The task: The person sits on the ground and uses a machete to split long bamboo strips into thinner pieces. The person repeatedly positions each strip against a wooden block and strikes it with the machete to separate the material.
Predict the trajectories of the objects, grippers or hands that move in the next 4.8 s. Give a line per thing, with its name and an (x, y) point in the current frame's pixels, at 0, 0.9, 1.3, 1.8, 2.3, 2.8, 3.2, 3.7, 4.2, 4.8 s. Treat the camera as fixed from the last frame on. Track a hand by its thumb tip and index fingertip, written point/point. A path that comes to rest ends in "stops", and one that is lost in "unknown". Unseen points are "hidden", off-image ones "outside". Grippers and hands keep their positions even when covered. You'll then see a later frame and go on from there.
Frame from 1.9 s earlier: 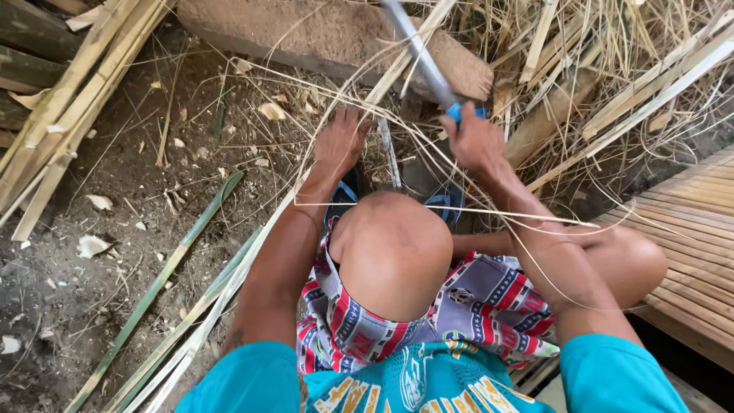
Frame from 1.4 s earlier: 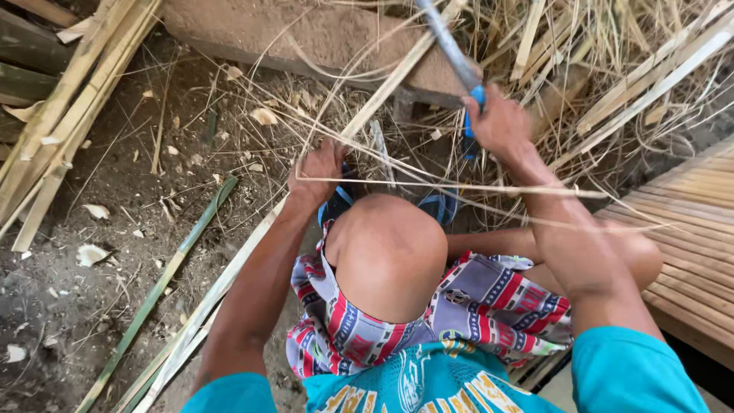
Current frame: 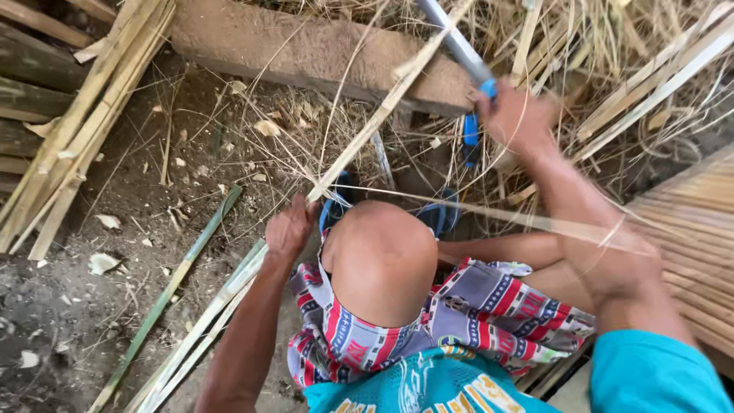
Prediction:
machete with blue handle: (464, 55) (465, 57) (431, 76) (384, 121) (479, 60) (392, 101) (367, 132) (536, 45) (456, 74) (437, 68)
long thin bamboo strip: (312, 197) (308, 186) (304, 189) (303, 180) (299, 195) (316, 183) (321, 187) (283, 224) (296, 208) (309, 183)
left hand: (317, 204)/(303, 192) (307, 187)/(303, 189) (306, 187)/(305, 199) (306, 177)/(308, 186) (298, 195)/(297, 207) (327, 174)/(325, 182) (327, 183)/(325, 187) (287, 225)/(288, 230) (299, 212)/(293, 219) (316, 184)/(311, 180)
right hand: (483, 93)/(500, 101) (475, 94)/(495, 97) (453, 125)/(470, 124) (425, 150)/(447, 146) (478, 96)/(494, 104) (424, 149)/(439, 150) (425, 142)/(444, 144) (510, 88)/(515, 97) (467, 128)/(483, 127) (439, 118)/(458, 126)

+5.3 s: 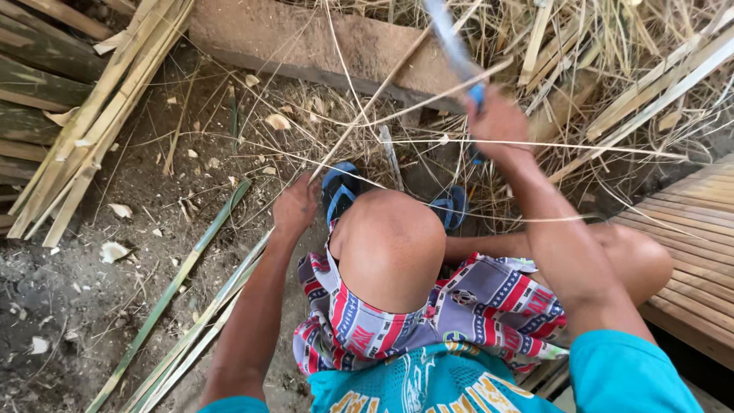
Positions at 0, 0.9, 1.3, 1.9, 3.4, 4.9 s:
machete with blue handle: (456, 55) (401, 74) (415, 64) (446, 41) (316, 119) (321, 112)
long thin bamboo strip: (310, 181) (326, 163) (329, 159) (299, 186) (174, 361) (147, 366)
bunch of thin bamboo shavings: hidden hidden hidden hidden (398, 131) (365, 138)
left hand: (314, 185)/(313, 178) (353, 135)/(346, 117) (337, 154)/(334, 159) (300, 189)/(299, 186) (318, 212)/(305, 203) (305, 145)/(279, 97)
right hand: (465, 103)/(480, 107) (431, 132)/(450, 131) (450, 127)/(463, 136) (464, 101)/(479, 102) (358, 153)/(369, 147) (356, 145)/(370, 140)

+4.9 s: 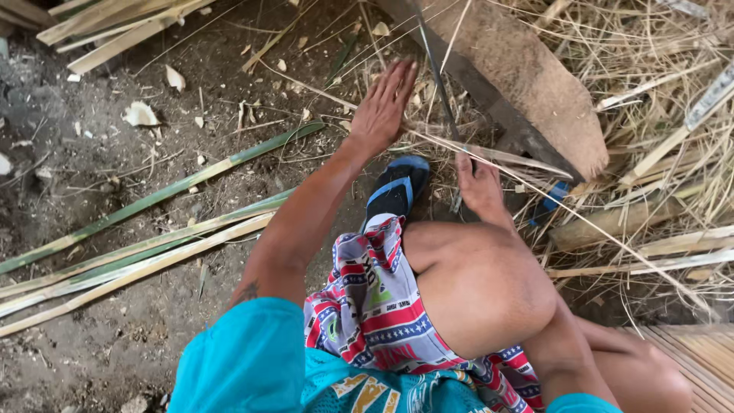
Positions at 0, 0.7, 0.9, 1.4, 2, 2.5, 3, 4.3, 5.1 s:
machete with blue handle: (444, 103) (684, 142) (683, 159) (578, 116) (564, 119) (463, 42) outside (566, 79) (568, 106)
long wide bamboo strip: hidden hidden hidden hidden hidden hidden outside (562, 49) (525, 83)
bunch of thin bamboo shavings: (459, 147) (449, 75) (563, 86) (448, 43) hidden hidden hidden hidden hidden
left hand: (409, 125)/(418, 68) (559, 91)/(569, 66) (528, 113)/(527, 111) (510, 84)/(508, 84) (648, 96)/(681, 99) (371, 69)/(372, 48) outside (502, 71)/(496, 26) (431, 147)/(430, 149)
right hand: (461, 153)/(470, 154) (622, 163)/(618, 164) (613, 180)/(622, 169) (553, 168)/(546, 176) (546, 169)/(541, 176) (466, 114)/(475, 121) (417, 51)/(429, 58) (530, 143)/(533, 150) (548, 169)/(566, 166)

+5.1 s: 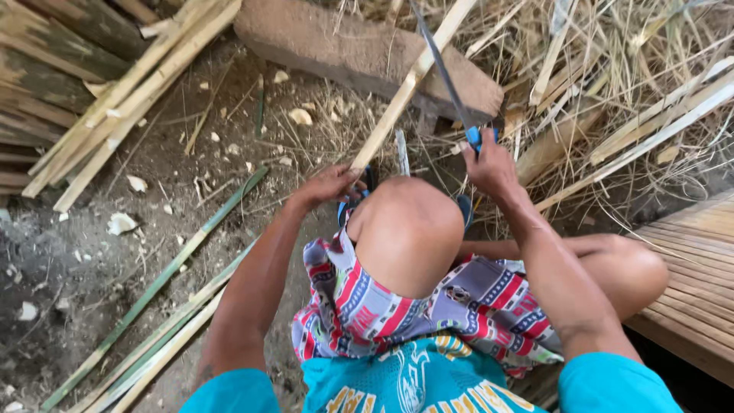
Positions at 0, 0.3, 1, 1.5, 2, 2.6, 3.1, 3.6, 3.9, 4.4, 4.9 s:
machete with blue handle: (451, 89) (389, 116) (372, 128) (408, 84) (352, 136) (408, 78) (414, 72) (440, 69) (355, 142) (423, 72) (418, 82)
long wide bamboo strip: (411, 86) (412, 90) (408, 80) (411, 82) (407, 85) (379, 109) (373, 107) (352, 130) (362, 121) (349, 139) (350, 147)
left hand: (359, 168)/(363, 170) (370, 161)/(374, 160) (362, 152)/(365, 165) (362, 159)/(365, 169) (354, 173)/(356, 185) (338, 187)/(321, 186) (341, 174)/(321, 169) (317, 206)/(300, 198) (335, 180)/(315, 177) (312, 209)/(295, 195) (329, 190)/(314, 194)
right hand: (462, 146)/(477, 137) (423, 159)/(439, 153) (428, 150)/(443, 150) (429, 125)/(446, 128) (408, 147)/(427, 141) (432, 108)/(454, 106) (440, 123)/(440, 116) (453, 110)/(470, 116) (401, 156)/(420, 147) (445, 110)/(462, 114) (434, 113)/(457, 115)

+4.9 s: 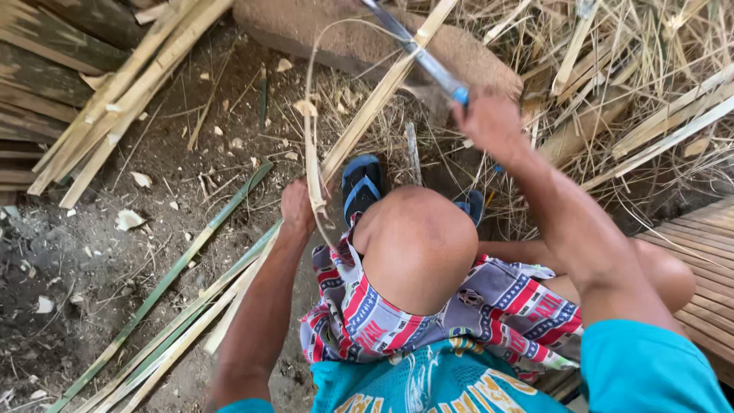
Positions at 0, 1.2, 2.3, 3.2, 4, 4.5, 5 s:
machete with blue handle: (427, 62) (373, 106) (382, 114) (439, 49) (447, 43) (360, 119) (365, 131)
long wide bamboo strip: (353, 133) (341, 154) (343, 154) (330, 174) (317, 189) (347, 157) (346, 163)
left hand: (332, 179)/(317, 182) (335, 173)/(320, 166) (346, 169)/(330, 168) (336, 183)/(322, 179) (322, 202)/(307, 197) (354, 163)/(336, 156) (355, 167)/(343, 161)
right hand: (444, 97)/(469, 99) (407, 147)/(430, 138) (412, 154)/(428, 143) (447, 108)/(470, 100) (452, 121)/(473, 109) (418, 142)/(438, 136) (423, 141)/(445, 139)

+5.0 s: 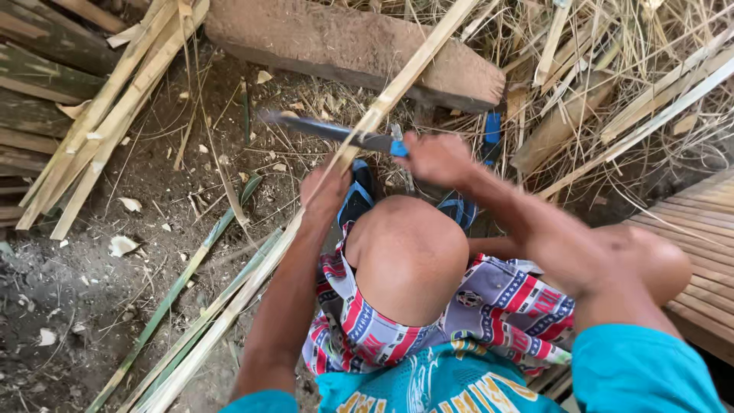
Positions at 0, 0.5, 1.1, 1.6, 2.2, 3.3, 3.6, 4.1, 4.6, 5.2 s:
machete with blue handle: (350, 137) (341, 151) (422, 70) (345, 128) (430, 53) (426, 56) (453, 31) (447, 54) (428, 53) (449, 50)
long wide bamboo strip: (335, 170) (332, 170) (334, 156) (338, 157) (322, 186) (330, 183) (310, 201) (344, 167) (328, 185) (334, 180)
left hand: (344, 172)/(331, 168) (333, 184)/(321, 178) (351, 160)/(340, 136) (344, 160)/(329, 156) (322, 204)/(307, 200) (327, 194)/(316, 186) (314, 210)/(304, 202) (375, 156)/(357, 140) (328, 200)/(313, 185) (350, 193)/(324, 164)
right hand: (409, 143)/(432, 139) (418, 137)/(441, 130) (449, 119)/(470, 93) (419, 133)/(439, 126) (442, 110)/(462, 111) (453, 95)/(478, 88) (447, 111)/(470, 100) (461, 100)/(485, 94) (451, 103)/(473, 98) (467, 94)/(490, 91)

